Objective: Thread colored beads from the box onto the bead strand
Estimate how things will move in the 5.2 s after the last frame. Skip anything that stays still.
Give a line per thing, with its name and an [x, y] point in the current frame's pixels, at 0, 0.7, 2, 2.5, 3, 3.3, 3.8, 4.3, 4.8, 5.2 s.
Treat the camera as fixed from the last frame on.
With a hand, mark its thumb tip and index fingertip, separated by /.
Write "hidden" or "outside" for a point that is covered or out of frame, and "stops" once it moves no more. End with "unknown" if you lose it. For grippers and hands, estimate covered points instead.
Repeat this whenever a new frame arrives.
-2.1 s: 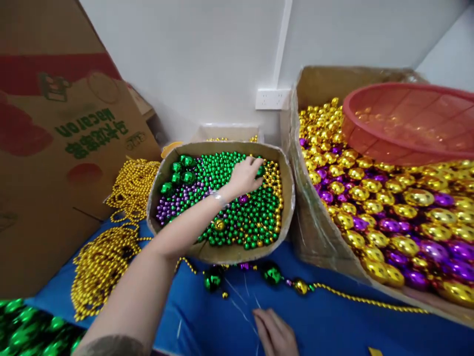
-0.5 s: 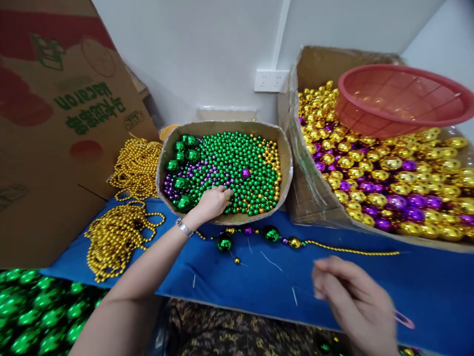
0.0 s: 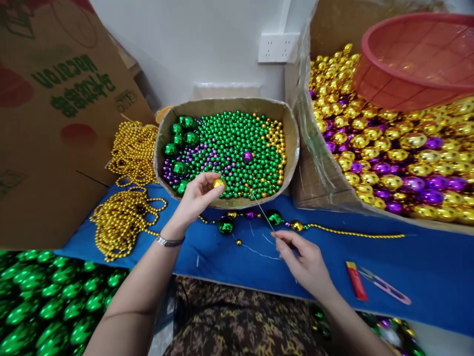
long beading needle: [263, 213] [267, 214] [255, 223] [252, 230] [250, 226] [253, 229] [255, 231] stops
large purple bead: [248, 157] [248, 154] [226, 187] [223, 195] [223, 201] [226, 204] [237, 214] stops
left hand: [223, 187]/[221, 177] [249, 163]/[252, 152] [227, 184]/[230, 179] [225, 192]/[226, 184] [226, 204]/[226, 191] [231, 212]/[230, 194] [239, 216]/[239, 203] [242, 219]/[239, 204] stops
right hand: [278, 241]/[271, 236] [284, 241]/[275, 237] [276, 248]/[268, 244] stops

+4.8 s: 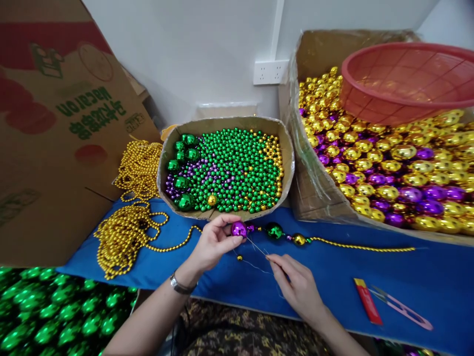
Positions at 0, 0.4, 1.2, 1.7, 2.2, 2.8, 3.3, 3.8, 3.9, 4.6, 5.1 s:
long beading needle: [257, 247] [256, 249] [254, 249] [249, 235] [251, 231] [247, 234] [245, 232] [246, 229] [245, 228] [248, 238] [247, 240]
large purple bead: [239, 230] [239, 230] [238, 231] [257, 244] [264, 249] [259, 249] [258, 250] [262, 249] [261, 249] [260, 251] [261, 254]
large gold bead: [213, 201] [213, 201] [213, 201] [213, 201] [213, 201] [213, 201] [213, 201] [224, 209] [225, 215] [238, 229] [238, 231]
small green bead: hidden hidden hidden hidden hidden [231, 218] [248, 236] [253, 238] [253, 238] [250, 240] [251, 243]
left hand: [241, 239]/[240, 220] [240, 237]/[240, 219] [238, 237]/[240, 219] [237, 226]/[241, 211] [241, 201]/[247, 202] [230, 216]/[232, 210] [235, 225]/[237, 211] [225, 209]/[230, 198] [225, 214]/[230, 203] [240, 233]/[240, 216] [241, 235]/[240, 221]

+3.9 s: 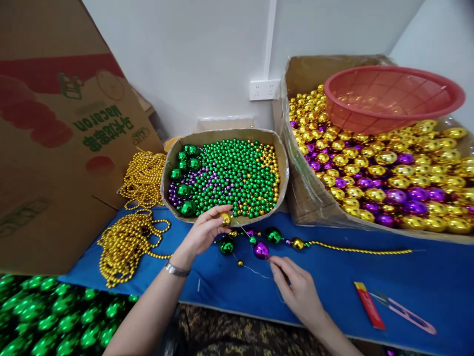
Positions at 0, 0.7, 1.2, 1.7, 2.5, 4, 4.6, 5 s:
long beading needle: [244, 231] [248, 241] [247, 243] [247, 244] [246, 244] [249, 245] [248, 245] [256, 252]
large gold bead: [225, 219] [238, 231] [238, 234] [237, 235] [236, 235] [237, 234] [237, 235] [244, 239]
small green bead: [253, 240] [250, 243] [251, 246] [250, 247] [248, 246] [254, 251] stops
left hand: [225, 217]/[230, 207] [239, 235]/[240, 220] [240, 237]/[239, 224] [239, 236]/[240, 224] [240, 236]/[239, 224] [240, 237]/[240, 224] [239, 236]/[240, 223] [246, 244]/[246, 228]

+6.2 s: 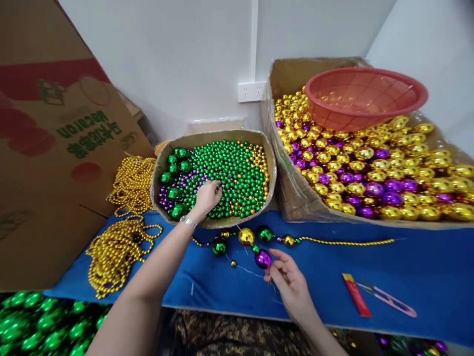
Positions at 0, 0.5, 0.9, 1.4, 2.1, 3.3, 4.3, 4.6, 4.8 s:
long beading needle: [253, 245] [246, 242] [247, 243] [251, 252] [260, 239] [286, 257] [237, 248] stops
large purple bead: [263, 259] [259, 255] [261, 256] [259, 260] [253, 254] [213, 244] stops
large gold bead: [247, 237] [239, 235] [240, 236] [244, 245] hidden [229, 239] stops
small green bead: [256, 249] [250, 246] [251, 247] [253, 253] [260, 247] [222, 243] stops
small purple bead: hidden [222, 215] [224, 220] [237, 239] hidden [241, 242] stops
large green bead: [178, 212] [178, 212] [178, 212] [178, 212] [178, 212] hidden [204, 230] [209, 234] [210, 235]
left hand: [221, 190]/[222, 186] [223, 215]/[224, 211] [224, 220]/[224, 215] [237, 235]/[238, 232] [257, 237]/[257, 227] [193, 214]/[188, 202] [198, 227]/[203, 214] [207, 235]/[211, 217] [210, 236]/[213, 218]
right hand: [271, 265]/[269, 252] [268, 262]/[266, 249] [269, 262]/[267, 249] [267, 264]/[262, 253] [268, 251]/[260, 248] [287, 255]/[277, 248] [262, 272]/[253, 265] stops

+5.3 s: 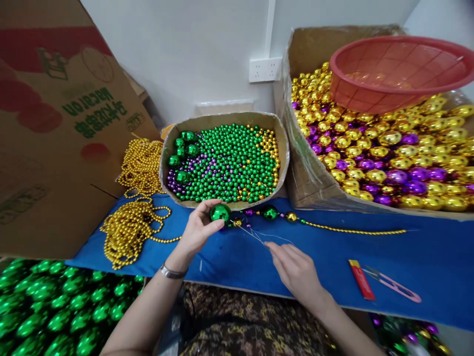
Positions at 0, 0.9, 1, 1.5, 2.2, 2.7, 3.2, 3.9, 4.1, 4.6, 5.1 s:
long beading needle: [248, 232] [253, 237] [254, 237] [248, 219] [250, 217] [254, 218] [257, 218] [262, 209] [260, 212] [266, 228] [266, 219]
large green bead: [221, 215] [236, 221] [238, 221] [262, 232] [264, 232] [268, 233] [271, 233] [276, 228] [273, 229] [270, 236] [270, 238]
small gold bead: hidden hidden hidden hidden hidden hidden hidden [253, 193] [252, 198] [263, 222] hidden
left hand: [224, 220]/[221, 201] [245, 231]/[227, 196] [246, 230]/[227, 196] [237, 208]/[233, 187] [229, 179]/[232, 178] [251, 186]/[254, 187] [260, 193]/[263, 195] [252, 189]/[254, 189] [251, 196]/[252, 194] [262, 223]/[261, 219] [263, 216]/[266, 215]
right hand: [275, 253]/[265, 244] [269, 251]/[258, 245] [270, 250]/[259, 244] [276, 245]/[266, 242] [279, 245]/[270, 243] [282, 247]/[273, 244] [284, 247]/[275, 244] [288, 245]/[279, 244] [285, 245]/[276, 242] [278, 246]/[274, 247] [275, 237]/[268, 227]

